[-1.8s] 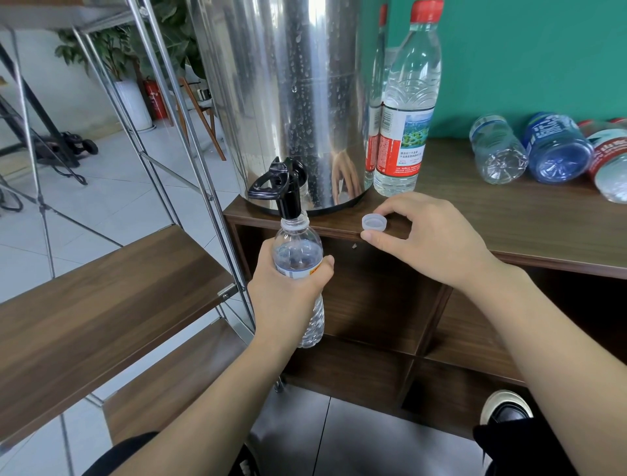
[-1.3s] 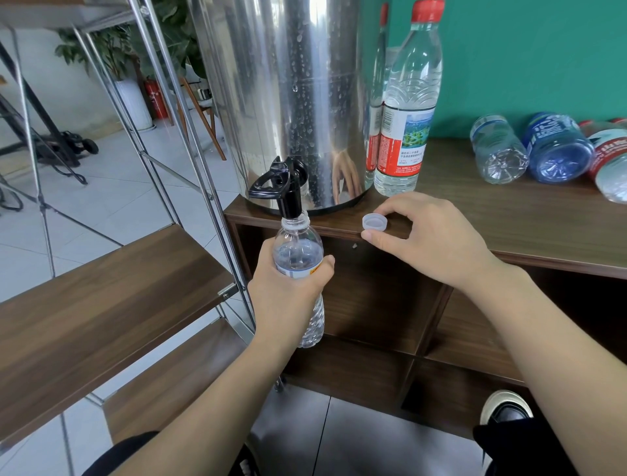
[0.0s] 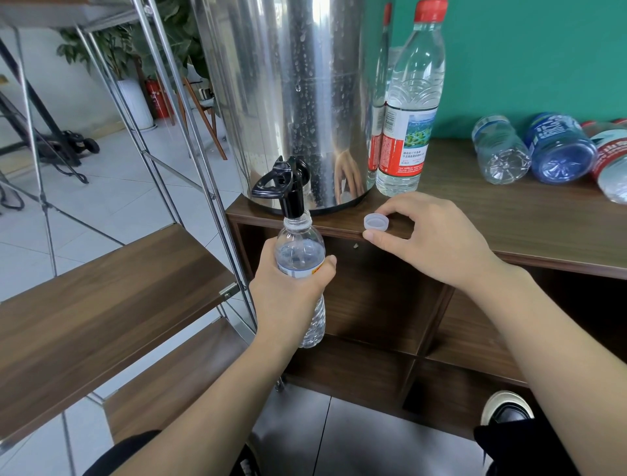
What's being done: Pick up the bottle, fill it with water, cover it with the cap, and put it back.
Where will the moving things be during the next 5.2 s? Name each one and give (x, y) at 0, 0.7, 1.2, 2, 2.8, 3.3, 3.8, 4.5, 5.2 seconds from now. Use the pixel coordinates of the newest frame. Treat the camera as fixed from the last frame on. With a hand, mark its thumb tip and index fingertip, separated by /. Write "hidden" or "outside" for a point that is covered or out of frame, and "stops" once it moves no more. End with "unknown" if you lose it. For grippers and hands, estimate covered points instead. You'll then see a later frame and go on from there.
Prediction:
black dispenser tap lever: (272, 184) (272, 184) (272, 184) (272, 184) (272, 184) (268, 185) (267, 184) (267, 181) (265, 162)
right hand: (370, 226)/(374, 220) (370, 227)/(374, 221) (369, 227)/(373, 221) (367, 228)/(373, 220) (294, 191)/(304, 164) (277, 196)/(280, 177) (276, 192)/(278, 175) (278, 188)/(284, 177) (277, 157)/(289, 159)

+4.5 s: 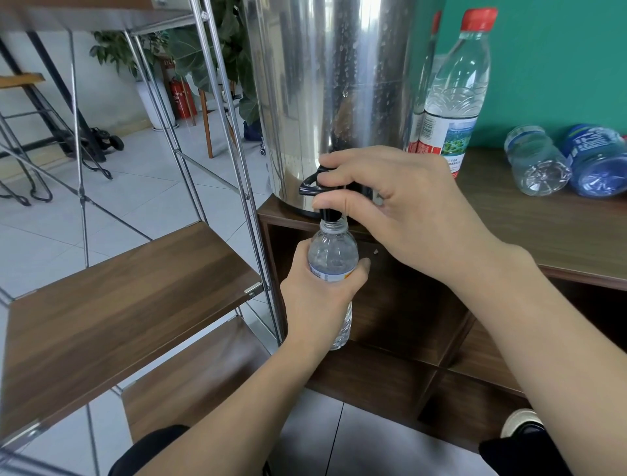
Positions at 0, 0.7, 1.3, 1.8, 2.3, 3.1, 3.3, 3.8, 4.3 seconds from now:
clear bottle with blue and white label: (333, 278) (333, 277) (332, 277) (331, 277) (329, 282) (336, 304) (344, 312) (360, 322) (374, 326)
white bottle cap: (407, 229) (407, 229) (407, 229) (407, 229) (407, 229) (352, 242) (361, 251) (380, 261) (396, 262)
black dispenser tap lever: (312, 184) (312, 165) (313, 158) (327, 143) stops
left hand: (369, 259)/(335, 244) (367, 261)/(335, 246) (367, 259)/(333, 244) (366, 260)/(332, 243) (365, 266)/(332, 249) (377, 294)/(342, 267) (385, 304)/(350, 272) (402, 317)/(373, 280) (417, 325)/(384, 285)
right hand: (325, 191)/(328, 181) (326, 161)/(334, 163) (327, 148)/(335, 158) (364, 151)/(358, 159) (392, 235)/(403, 217) (349, 267)/(342, 230) (358, 269)/(340, 242) (370, 277)/(365, 248) (381, 267)/(415, 271)

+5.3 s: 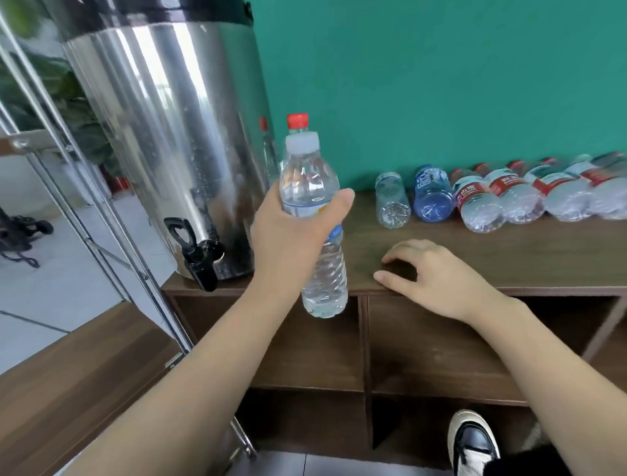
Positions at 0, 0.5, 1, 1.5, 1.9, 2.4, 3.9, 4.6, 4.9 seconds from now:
clear bottle with blue and white label: (315, 228) (355, 195) (352, 196) (348, 185) (341, 175) (336, 173) stops
white bottle cap: (302, 143) (347, 123) (344, 123) (345, 116) (336, 113) (328, 113) stops
clear bottle with blue and white label: (392, 200) (392, 200) (392, 200) (392, 200) (392, 200) (392, 200) (363, 234) (333, 290) (297, 327)
left hand: (350, 193)/(321, 182) (383, 177)/(356, 167) (320, 271)/(312, 270) (318, 273)/(313, 274) (317, 273)/(313, 274) (317, 273)/(313, 274) (390, 270)/(363, 232) (318, 355)/(288, 312) (302, 359)/(266, 309)
right hand: (378, 275)/(383, 266) (389, 268)/(395, 261) (357, 266)/(367, 234) (342, 242)/(352, 219) (339, 222)/(347, 214) (338, 220)/(343, 212) (413, 252)/(416, 250) (374, 221)/(366, 211) (304, 269)/(297, 262)

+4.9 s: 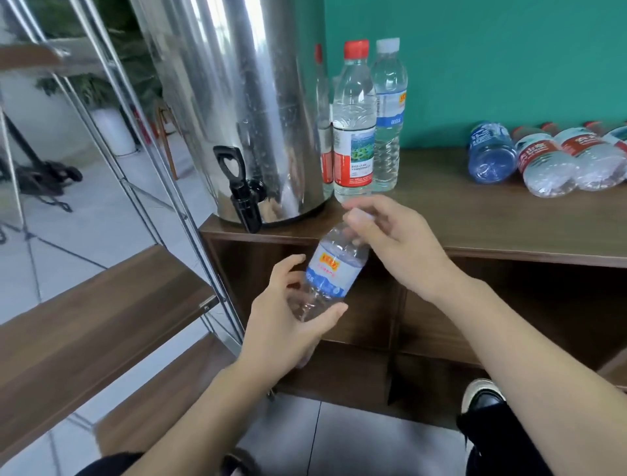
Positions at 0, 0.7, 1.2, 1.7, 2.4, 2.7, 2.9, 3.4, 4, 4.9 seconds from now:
clear bottle with blue and white label: (328, 282) (290, 306) (285, 310) (293, 312) (275, 297) (275, 294) (275, 292) (279, 285) (277, 286) (271, 286)
white bottle cap: (361, 215) (326, 250) (328, 257) (337, 249) (345, 230) stops
black dispenser tap lever: (230, 165) (230, 165) (230, 165) (230, 165) (230, 165) (230, 165) (229, 164) (217, 170) (224, 203) (224, 203)
left hand: (343, 308)/(308, 256) (315, 311)/(304, 261) (310, 320)/(304, 269) (316, 319)/(305, 277) (290, 283)/(259, 268) (289, 276)/(260, 260) (286, 270)/(258, 256) (289, 268)/(261, 254) (291, 268)/(264, 257) (294, 265)/(267, 255)
right hand: (352, 217)/(343, 210) (316, 242)/(322, 254) (332, 277)/(309, 244) (338, 266)/(326, 241) (336, 233)/(346, 214) (284, 194)/(291, 182) (231, 167)/(234, 150) (214, 170)/(218, 165) (292, 211)/(293, 201) (339, 229)/(347, 225)

